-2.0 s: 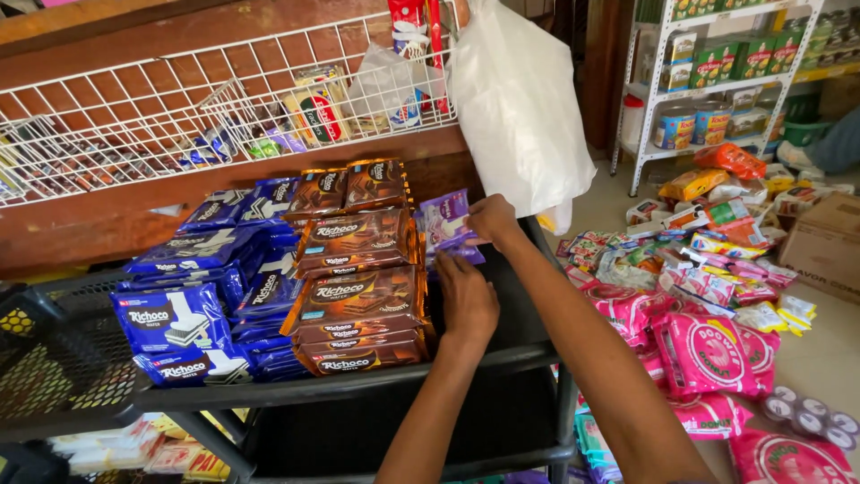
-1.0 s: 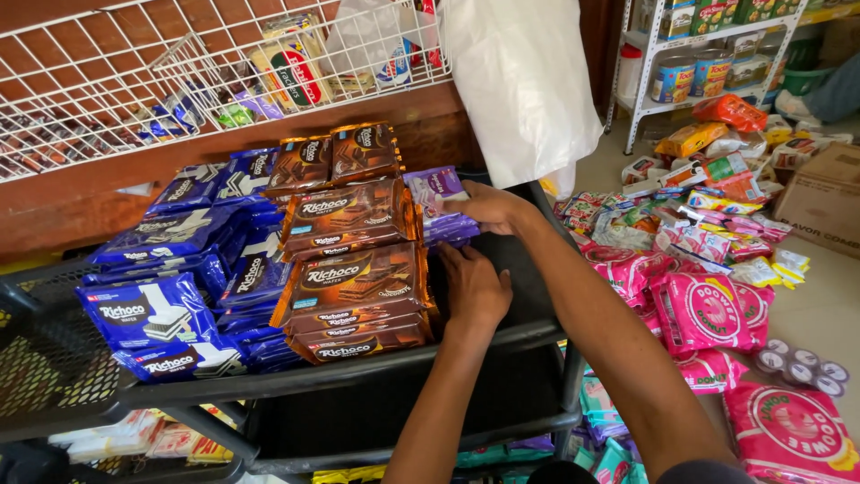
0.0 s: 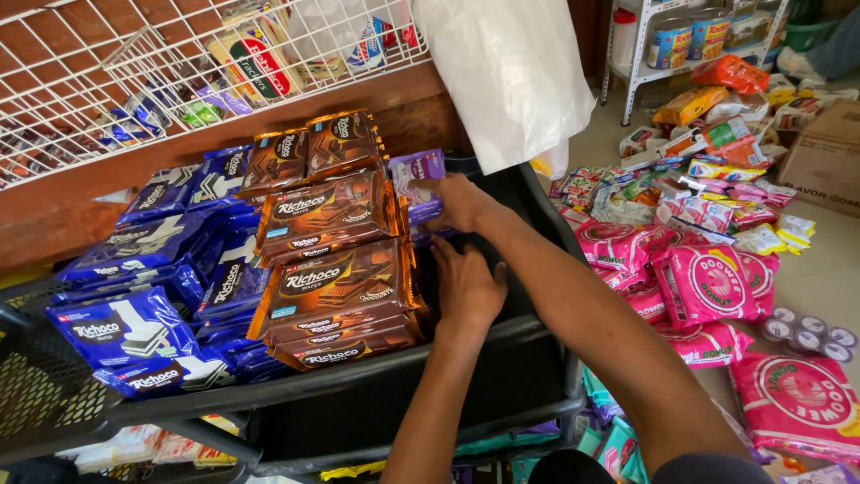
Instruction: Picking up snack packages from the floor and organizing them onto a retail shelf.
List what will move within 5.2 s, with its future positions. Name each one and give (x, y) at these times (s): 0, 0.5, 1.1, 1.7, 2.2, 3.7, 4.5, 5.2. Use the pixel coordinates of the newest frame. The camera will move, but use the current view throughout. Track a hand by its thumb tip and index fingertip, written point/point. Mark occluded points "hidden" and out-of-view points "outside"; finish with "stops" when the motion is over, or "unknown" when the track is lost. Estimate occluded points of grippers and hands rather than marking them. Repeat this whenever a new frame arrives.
purple wafer packet: (418, 176) (425, 175) (387, 175) stops
left hand: (504, 268)/(466, 248) (514, 267)/(480, 250) (489, 430)/(483, 418) outside outside outside (469, 476)/(477, 470) outside
right hand: (432, 230)/(412, 180) (449, 237)/(439, 158) (479, 328)/(475, 327) outside outside outside outside outside

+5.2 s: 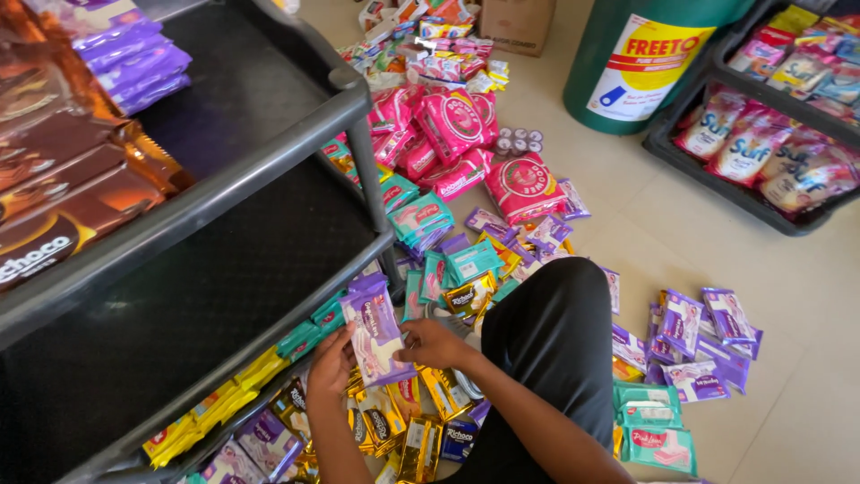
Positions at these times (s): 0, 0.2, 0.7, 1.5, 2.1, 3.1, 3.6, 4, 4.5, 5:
purple wafer packet: (375, 335) (377, 336) (384, 333) (394, 321) (414, 283) (383, 278) (328, 158) (195, 15) (107, 10) (110, 24)
left hand: (349, 327)/(356, 323) (350, 327)/(358, 325) (356, 325)/(362, 322) (375, 327)/(377, 319) (404, 316)/(387, 293) (387, 332)/(340, 300) (356, 226)/(292, 183) (243, 84)/(211, 53) (261, 112)/(171, 65) (279, 117)/(182, 70)
right hand: (397, 359)/(398, 331) (394, 357)/(400, 336) (398, 349)/(397, 335) (408, 339)/(405, 328) (427, 314)/(444, 266) (415, 312)/(423, 246) (384, 170)/(373, 122) (227, 3)/outside outside (145, 31)/(152, 13)

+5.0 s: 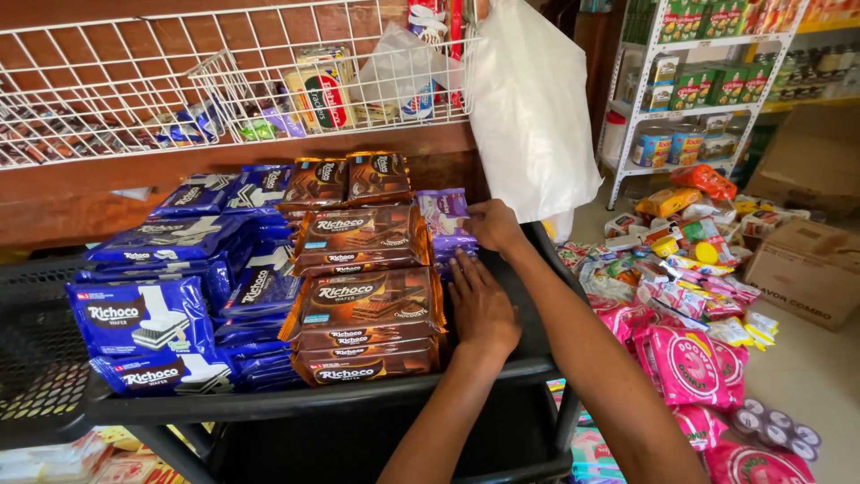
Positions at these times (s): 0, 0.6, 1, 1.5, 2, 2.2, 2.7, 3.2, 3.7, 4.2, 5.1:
left hand: (515, 309)/(471, 258) (518, 313)/(476, 261) (520, 302)/(501, 278) outside outside outside outside outside outside outside outside
right hand: (460, 224)/(469, 213) (456, 227)/(462, 215) (480, 214)/(485, 198) outside outside outside outside outside outside outside (504, 449)/(501, 444)

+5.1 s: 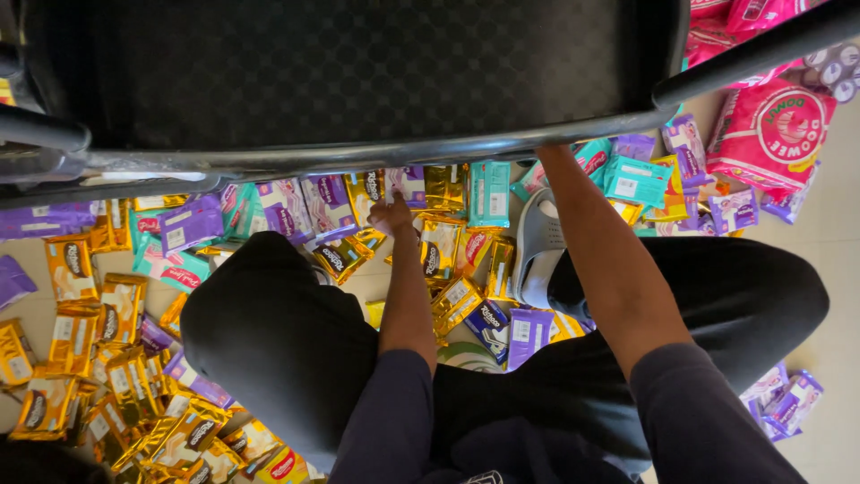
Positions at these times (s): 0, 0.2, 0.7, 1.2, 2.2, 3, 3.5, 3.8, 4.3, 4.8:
purple wafer packet: (404, 186) (410, 185) (476, 192) (561, 260) hidden hidden hidden hidden hidden hidden
left hand: (396, 188)/(387, 203) (402, 187)/(392, 202) (456, 201)/(457, 187) (495, 250)/(506, 234) unknown
right hand: (524, 97)/(516, 88) (521, 125)/(527, 112) (484, 180)/(494, 172) (543, 250)/(558, 178) unknown

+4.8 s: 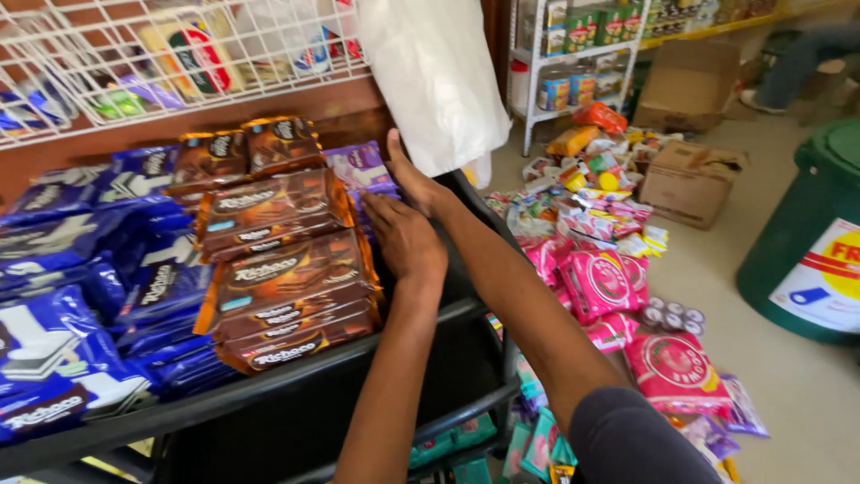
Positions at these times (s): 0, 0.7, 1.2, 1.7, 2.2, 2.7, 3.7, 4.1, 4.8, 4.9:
left hand: (412, 219)/(379, 195) (433, 208)/(407, 183) (512, 433)/(511, 421) outside outside outside outside outside outside outside/(394, 478)
right hand: (393, 133)/(381, 162) (446, 222)/(439, 216) (500, 447)/(499, 436) outside outside outside outside outside outside/(464, 445) outside/(474, 433)

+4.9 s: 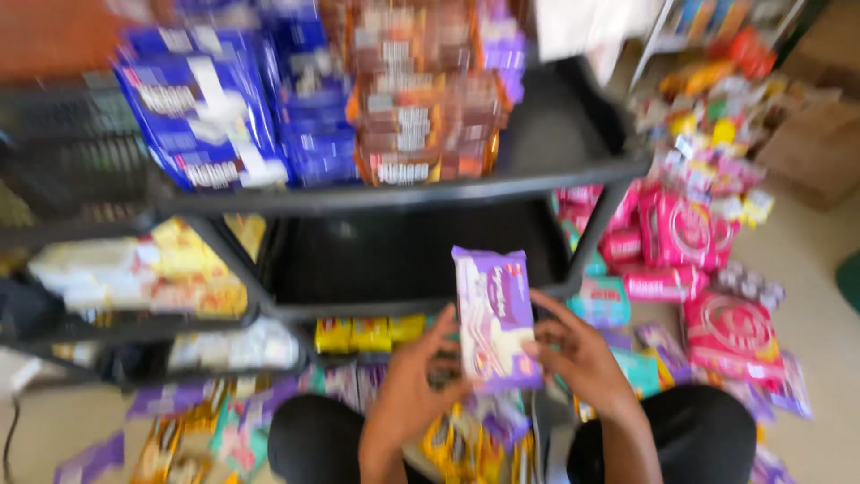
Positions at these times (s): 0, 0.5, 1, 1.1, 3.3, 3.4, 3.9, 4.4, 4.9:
purple wafer packet: (496, 319) (587, 98) (504, 0) (490, 24) hidden hidden hidden hidden hidden
purple wafer packet: (504, 419) (504, 419) (504, 419) (504, 419) (504, 419) (504, 419) (467, 403) (453, 416) (447, 423)
left hand: (477, 383)/(453, 310) (567, 186)/(544, 118) (555, 98)/(532, 35) (549, 109)/(523, 45) (464, 359)/(460, 351) (457, 385)/(452, 373) (440, 425)/(430, 418) (437, 430)/(431, 428) (432, 429)/(426, 422)
right hand: (527, 356)/(528, 300) (609, 162)/(619, 114) (525, 24)/(524, 18) (511, 32)/(512, 33) (494, 339)/(471, 340) (469, 362)/(460, 359) (479, 418)/(485, 391) (464, 449)/(475, 401) (458, 471)/(465, 463)

